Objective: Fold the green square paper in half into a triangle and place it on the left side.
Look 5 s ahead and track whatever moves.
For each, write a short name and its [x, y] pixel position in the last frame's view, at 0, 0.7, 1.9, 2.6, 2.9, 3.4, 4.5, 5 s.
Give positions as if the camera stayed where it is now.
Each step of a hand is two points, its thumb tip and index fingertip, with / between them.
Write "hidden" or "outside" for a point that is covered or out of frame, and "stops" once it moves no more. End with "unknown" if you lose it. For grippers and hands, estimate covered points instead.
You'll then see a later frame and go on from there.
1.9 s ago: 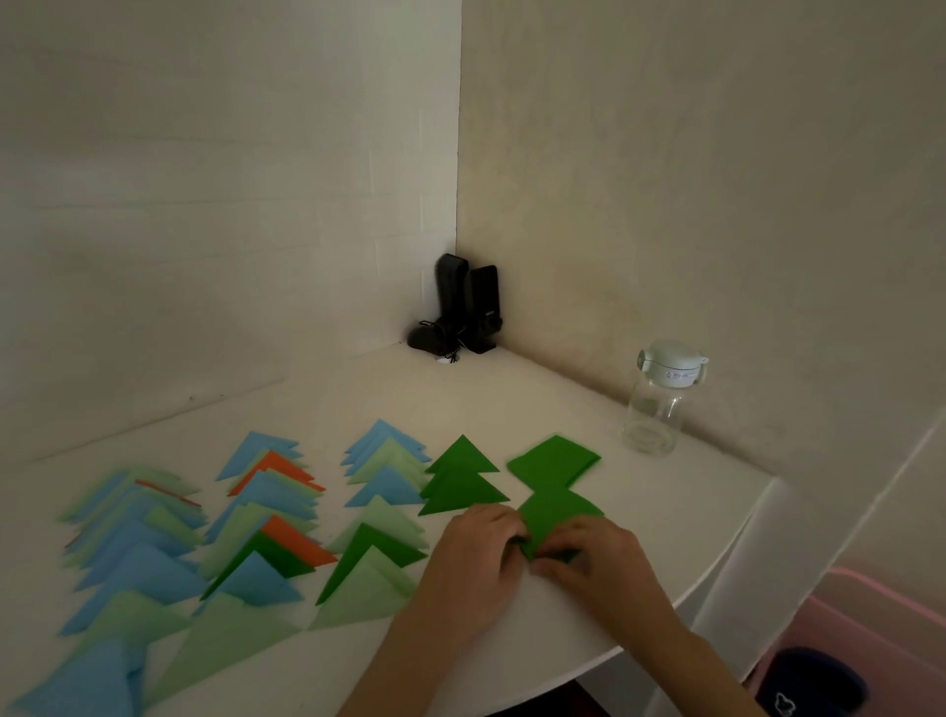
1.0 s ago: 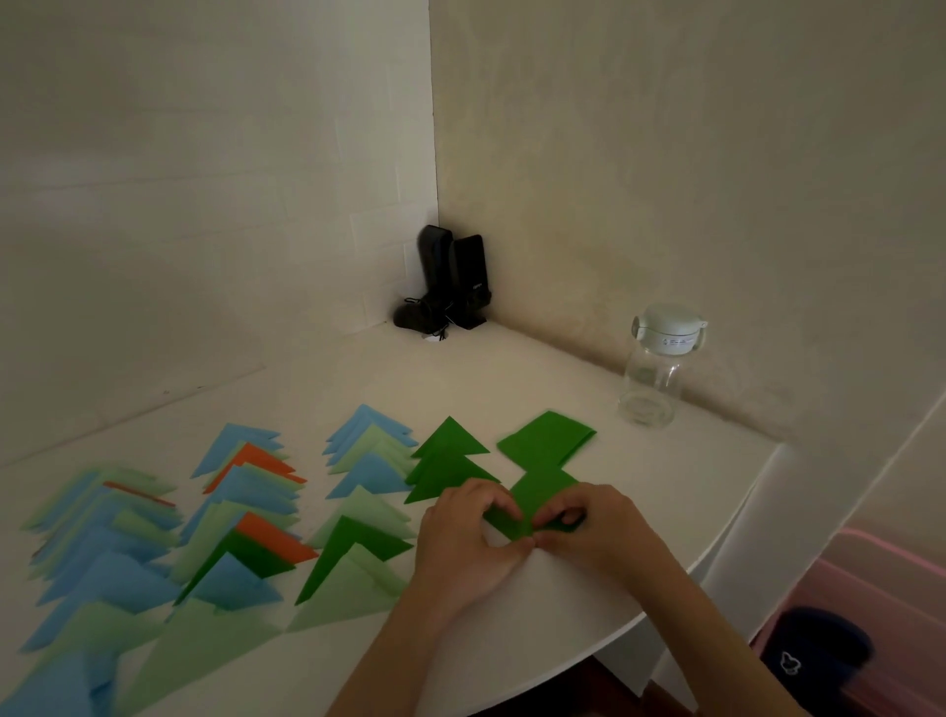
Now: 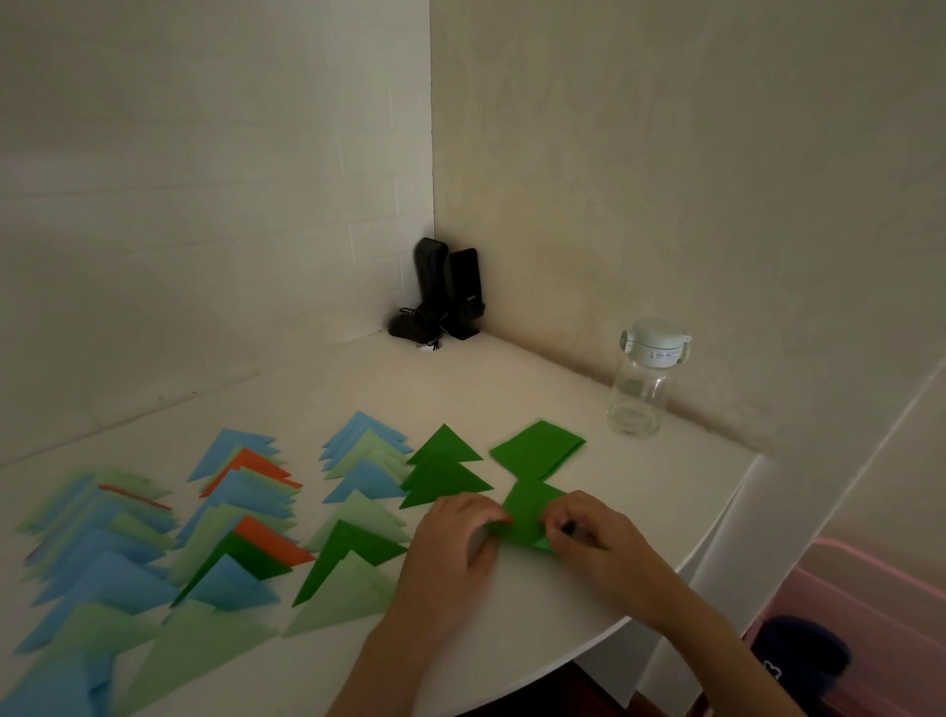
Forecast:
dark green square paper: [528, 512] [525, 515] [538, 519] [522, 531] [512, 527] [505, 518] [503, 526] [507, 516]
left hand: [496, 538]/[512, 520] [511, 533]/[490, 531] [502, 523]/[516, 517] [522, 554]/[517, 545] [490, 548]/[491, 553] [498, 533]/[474, 543] [454, 525]/[475, 497] [486, 509]/[488, 482]
right hand: [549, 533]/[552, 539] [531, 546]/[552, 552] [550, 546]/[548, 502] [564, 544]/[535, 532] [519, 550]/[518, 533] [513, 521]/[537, 529] [541, 524]/[538, 516] [547, 515]/[547, 514]

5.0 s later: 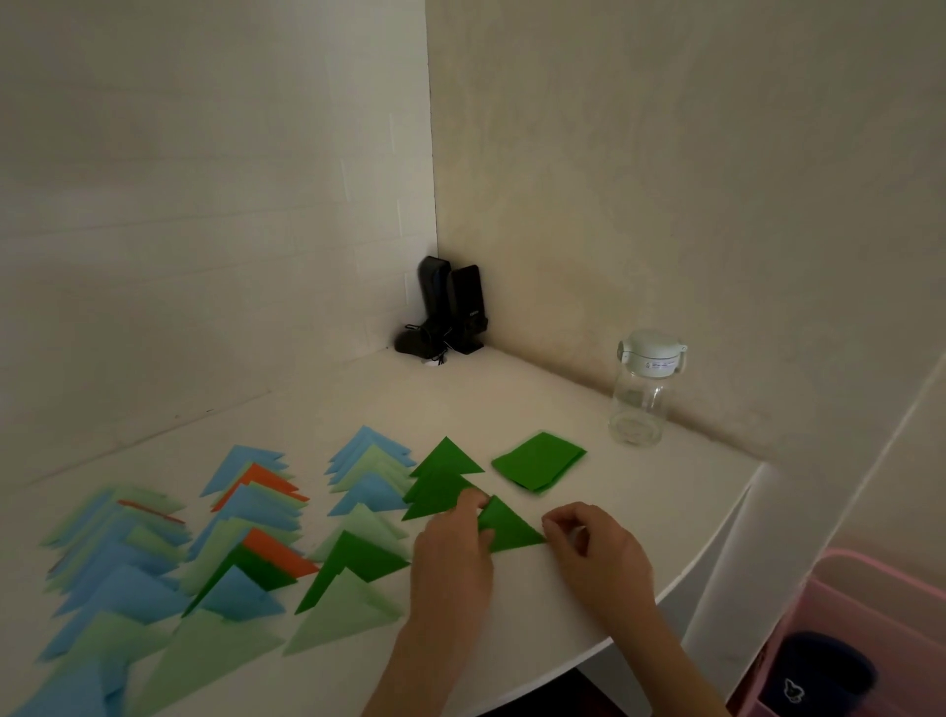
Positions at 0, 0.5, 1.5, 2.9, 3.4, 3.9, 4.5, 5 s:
dark green square paper: [506, 526] [457, 494] [433, 500] stops
dark green square paper: [538, 461] [538, 461] [539, 478] [534, 519] [531, 532] [529, 530] [531, 533] [534, 547]
left hand: [485, 520]/[487, 492] [449, 514]/[443, 488] [502, 543]/[507, 523] [484, 541]/[503, 520] [512, 561]/[519, 549] [516, 544]/[510, 520] [503, 545]/[505, 506] [491, 539]/[525, 543]
right hand: [546, 525]/[546, 524] [527, 485]/[537, 455] [545, 505]/[553, 499] [531, 545]/[538, 535] [543, 550]/[550, 558] [534, 561]/[547, 564] [534, 557]/[548, 519] [546, 523]/[544, 521]

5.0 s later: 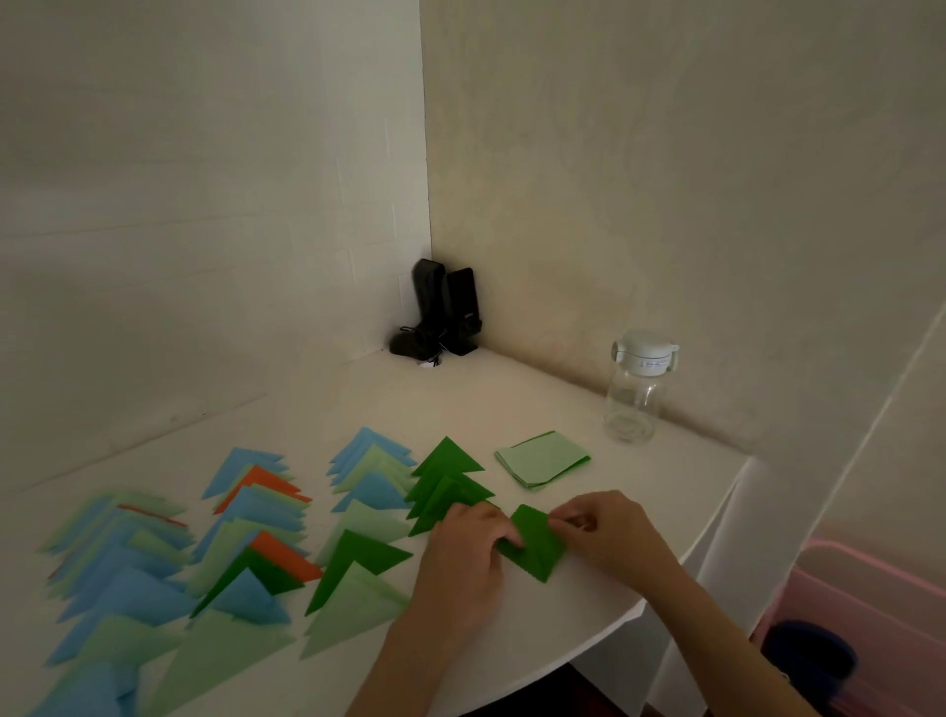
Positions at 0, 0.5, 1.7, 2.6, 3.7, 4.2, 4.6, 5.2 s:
dark green square paper: [535, 541] [520, 538] [503, 531] [513, 541] [459, 529] [437, 507] stops
light green square paper: [542, 458] [542, 458] [542, 458] [542, 458] [542, 458] [536, 466] [537, 519] [537, 520]
left hand: [494, 534]/[527, 538] [518, 576]/[527, 562] [495, 533]/[481, 539] [502, 529]/[491, 496] [443, 522]/[439, 495] [507, 548]/[511, 534] [487, 535]/[500, 517] [531, 550]/[518, 549]
right hand: [547, 518]/[544, 516] [527, 539]/[526, 533] [513, 531]/[536, 527] [540, 537]/[545, 521] [537, 471]/[531, 472] [551, 502]/[559, 496] [534, 557]/[542, 552] [533, 548]/[543, 558]

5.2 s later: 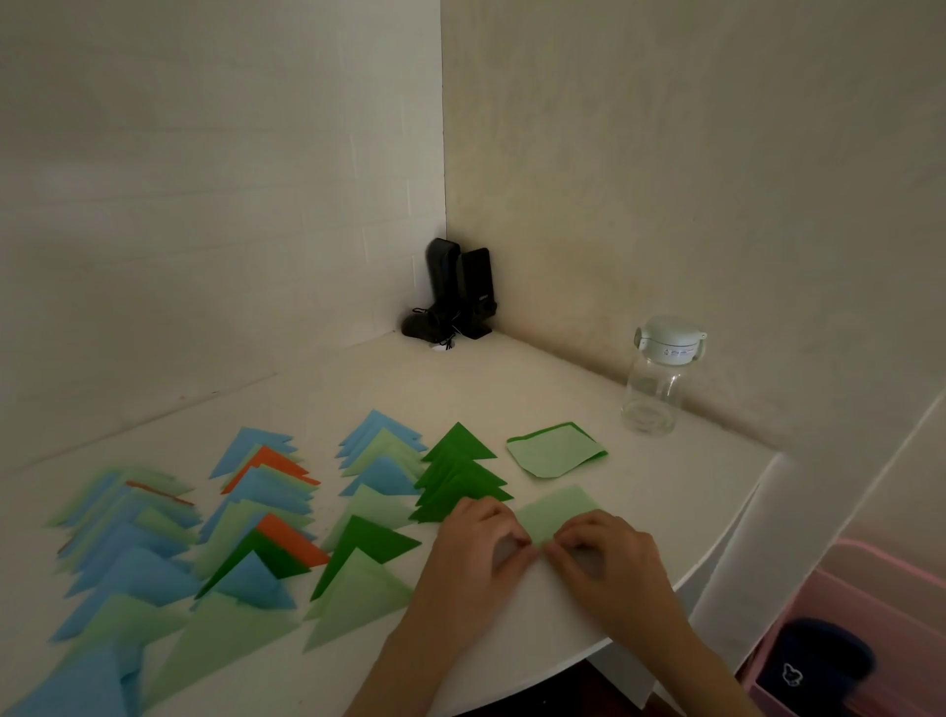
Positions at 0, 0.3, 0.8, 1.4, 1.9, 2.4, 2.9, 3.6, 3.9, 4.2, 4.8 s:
light green square paper: [551, 513] [550, 512] [550, 517] [541, 522] [542, 527] [542, 522] [544, 523] [549, 535] [554, 529] [552, 549] [527, 539]
left hand: [545, 544]/[531, 542] [538, 542]/[524, 541] [531, 540]/[527, 536] [504, 556]/[529, 517] [531, 549]/[534, 543] [540, 546]/[517, 541] [536, 541]/[515, 533] [507, 532]/[528, 525] [543, 570]/[557, 561] [564, 586]/[546, 558] [513, 551]/[500, 552]
right hand: [547, 543]/[556, 552] [544, 545]/[558, 552] [552, 555]/[549, 537] [556, 548]/[557, 550] [560, 556]/[561, 548] [550, 547]/[565, 562] [547, 552]/[563, 541] [581, 568]/[568, 528] [561, 564]/[557, 520] [589, 537]/[561, 525] [546, 554]/[557, 550]

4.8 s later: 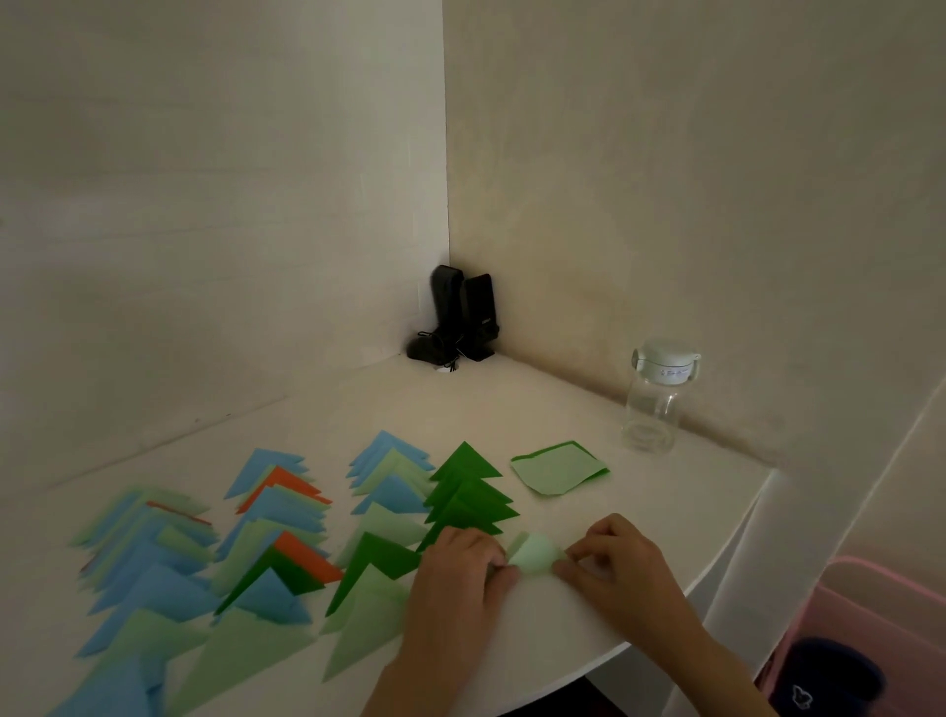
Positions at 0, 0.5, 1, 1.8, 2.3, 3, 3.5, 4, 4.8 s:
light green square paper: [534, 554] [533, 546] [531, 553] [542, 559] [481, 556] [444, 553] stops
light green square paper: [559, 469] [559, 469] [559, 469] [559, 469] [559, 469] [542, 470] [551, 466] [564, 526] [568, 537]
left hand: [520, 567]/[508, 568] [533, 539]/[506, 544] [509, 556]/[501, 545] [525, 549]/[528, 512] [456, 534]/[459, 509] [532, 552]/[536, 553] [527, 557]/[530, 546] [531, 553]/[536, 545] [559, 563]/[548, 559]
right hand: [552, 569]/[563, 566] [533, 550]/[562, 555] [552, 562]/[563, 546] [564, 565]/[565, 550] [567, 548]/[573, 553] [540, 488]/[544, 462] [549, 484]/[551, 486] [571, 541]/[585, 542] [561, 576]/[574, 555]

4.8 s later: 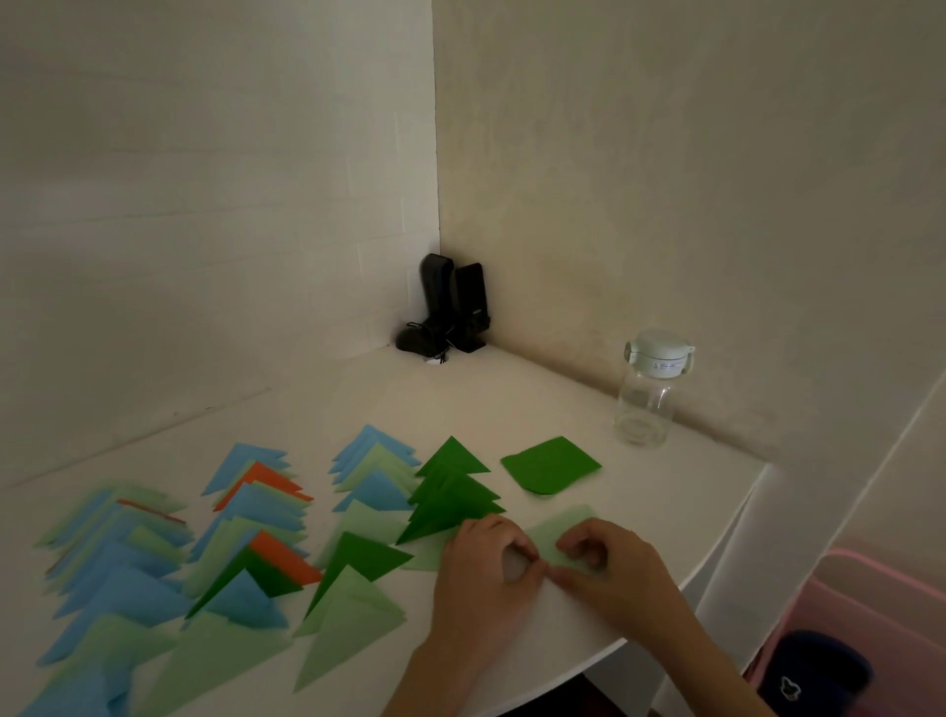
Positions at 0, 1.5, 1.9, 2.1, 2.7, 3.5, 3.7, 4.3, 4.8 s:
light green square paper: [556, 535] [550, 543] [550, 537] [551, 537] [551, 544] [569, 573] [566, 565] [549, 555] [548, 568]
left hand: [546, 562]/[535, 558] [545, 569]/[544, 571] [543, 553]/[517, 561] [550, 554]/[521, 560] [527, 549]/[525, 548] [589, 608]/[557, 591] [551, 585]/[554, 596] [546, 570]/[521, 579] [527, 571]/[512, 572]
right hand: [549, 575]/[562, 554] [570, 587]/[569, 581] [563, 563]/[574, 577] [553, 571]/[575, 577] [578, 573]/[575, 546] [593, 550]/[588, 569] [564, 565]/[571, 550] [548, 562]/[583, 565] [581, 569]/[584, 560]

